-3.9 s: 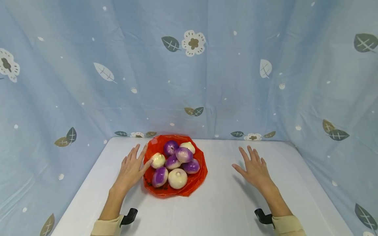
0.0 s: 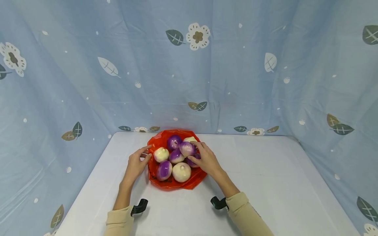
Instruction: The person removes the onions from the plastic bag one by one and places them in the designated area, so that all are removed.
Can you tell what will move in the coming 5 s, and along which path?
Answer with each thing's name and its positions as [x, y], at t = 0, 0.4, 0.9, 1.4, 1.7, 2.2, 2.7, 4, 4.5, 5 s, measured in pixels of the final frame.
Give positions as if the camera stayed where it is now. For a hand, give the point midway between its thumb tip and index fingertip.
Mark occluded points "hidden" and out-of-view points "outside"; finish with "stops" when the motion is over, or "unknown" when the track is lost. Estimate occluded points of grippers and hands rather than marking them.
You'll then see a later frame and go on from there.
purple and white onion: [187, 149] [187, 149] [189, 149] [194, 147] [198, 147] [205, 148] [212, 148] [217, 148] stops
right hand: [188, 151] [189, 151] [191, 151] [195, 150] [199, 150] [206, 150] [214, 150] [218, 150] stops

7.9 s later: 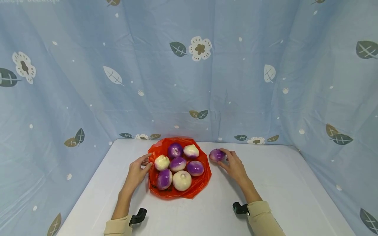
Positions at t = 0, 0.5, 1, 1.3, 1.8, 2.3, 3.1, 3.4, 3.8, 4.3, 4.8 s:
right hand: [218, 158] [220, 159] [220, 158] [219, 157] [210, 162] [204, 167] [199, 169] [198, 170] [196, 170] [193, 170] [193, 171]

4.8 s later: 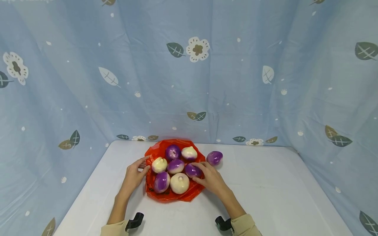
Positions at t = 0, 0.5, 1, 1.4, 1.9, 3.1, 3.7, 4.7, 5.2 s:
purple and white onion: [193, 170] [193, 171] [193, 170] [194, 171] [194, 171] [196, 167] [201, 165] [217, 160] [224, 159]
right hand: [191, 173] [191, 173] [191, 173] [191, 173] [191, 173] [193, 170] [200, 168] [216, 164] [224, 162]

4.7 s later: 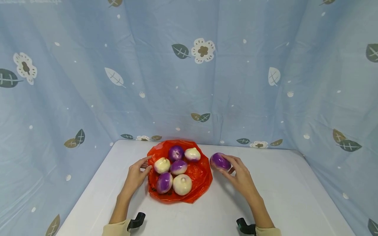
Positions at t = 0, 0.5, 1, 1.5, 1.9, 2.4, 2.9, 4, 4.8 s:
purple and white onion: [221, 162] [228, 161] [233, 160] [236, 161] [236, 163] [236, 165] [236, 162] stops
right hand: [220, 166] [227, 164] [233, 163] [235, 164] [236, 166] [235, 166] [235, 163] stops

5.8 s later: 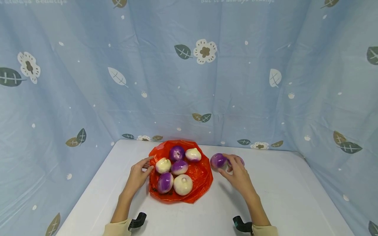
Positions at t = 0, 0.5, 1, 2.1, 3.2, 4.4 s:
right hand: [220, 165] [210, 168] [203, 171] [189, 176] [183, 184] [182, 188]

